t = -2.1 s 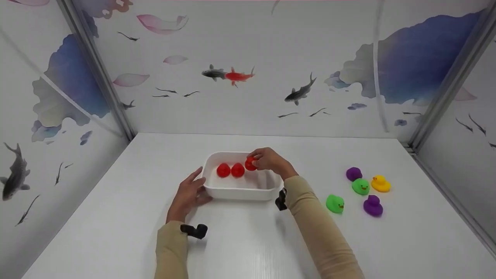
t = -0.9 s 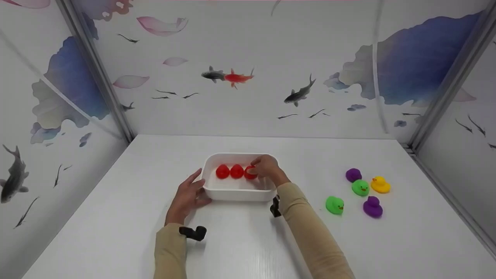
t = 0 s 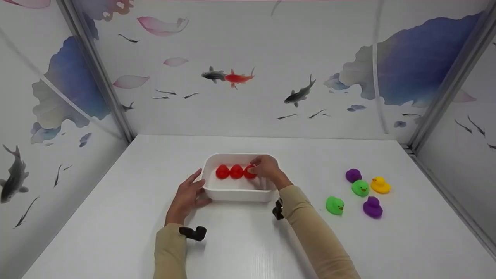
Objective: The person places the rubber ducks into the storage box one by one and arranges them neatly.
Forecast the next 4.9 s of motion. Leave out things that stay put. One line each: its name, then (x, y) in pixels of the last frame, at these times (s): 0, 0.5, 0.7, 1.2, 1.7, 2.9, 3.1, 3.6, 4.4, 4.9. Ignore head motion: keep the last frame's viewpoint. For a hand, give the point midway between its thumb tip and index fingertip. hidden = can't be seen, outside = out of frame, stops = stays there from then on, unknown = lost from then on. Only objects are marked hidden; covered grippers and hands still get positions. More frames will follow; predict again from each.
right hand: (253, 168) (267, 161) (278, 161) (316, 158) (353, 151) (383, 175) (383, 177) (384, 180) (384, 181) (381, 172)

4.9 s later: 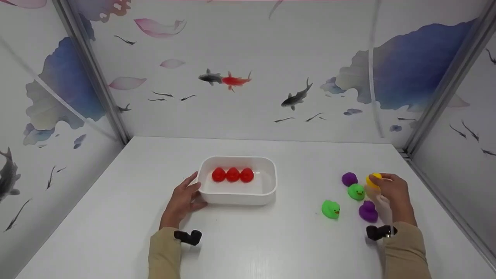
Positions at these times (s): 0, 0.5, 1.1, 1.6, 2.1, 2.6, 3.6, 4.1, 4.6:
yellow rubber duck: (374, 181) (363, 165) (341, 162) (318, 162) (295, 160) (278, 161) (264, 171) (261, 174) (261, 175)
right hand: (377, 176) (367, 161) (344, 158) (321, 160) (299, 159) (283, 161) (267, 169) stops

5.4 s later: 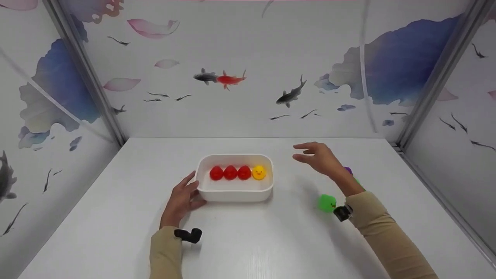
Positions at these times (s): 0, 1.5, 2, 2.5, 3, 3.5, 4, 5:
purple rubber duck: (348, 171) (348, 171) (344, 173) (345, 172) (338, 156) (322, 150) (297, 145) (249, 156)
right hand: (296, 153) (349, 166) (348, 170) (350, 168) (342, 155) (326, 148) (301, 143) (252, 156)

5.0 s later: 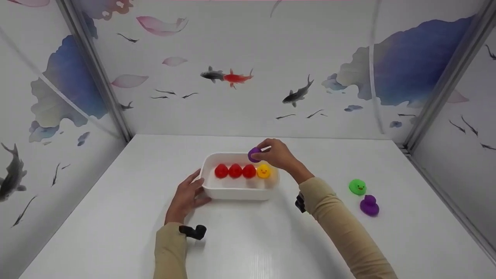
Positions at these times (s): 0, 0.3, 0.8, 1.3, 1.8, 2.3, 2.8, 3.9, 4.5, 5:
purple rubber duck: (255, 155) (240, 159) (229, 166) (222, 176) (217, 181) stops
right hand: (258, 155) (244, 159) (231, 166) (224, 174) (219, 179) (219, 181) (221, 179) (273, 182) (310, 186) (330, 185)

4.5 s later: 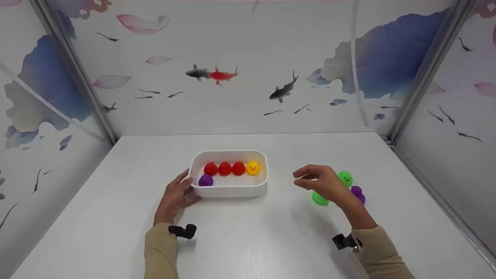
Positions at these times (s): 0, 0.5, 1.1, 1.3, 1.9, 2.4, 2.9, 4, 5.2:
green rubber duck: (319, 198) (319, 198) (319, 198) (319, 198) (319, 198) (319, 196) (319, 196) (301, 179) (235, 161)
right hand: (297, 180) (317, 177) (332, 180) (332, 183) (327, 190) (325, 192) (323, 193) (305, 177) (238, 160)

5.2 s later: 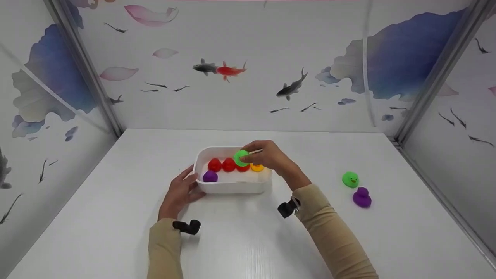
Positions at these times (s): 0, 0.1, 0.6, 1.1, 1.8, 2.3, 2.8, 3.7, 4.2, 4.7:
green rubber duck: (242, 158) (238, 161) (229, 166) (227, 174) stops
right hand: (244, 157) (241, 158) (231, 165) (229, 172) (228, 177) (230, 173) (252, 162) (312, 152) (338, 153) (352, 162)

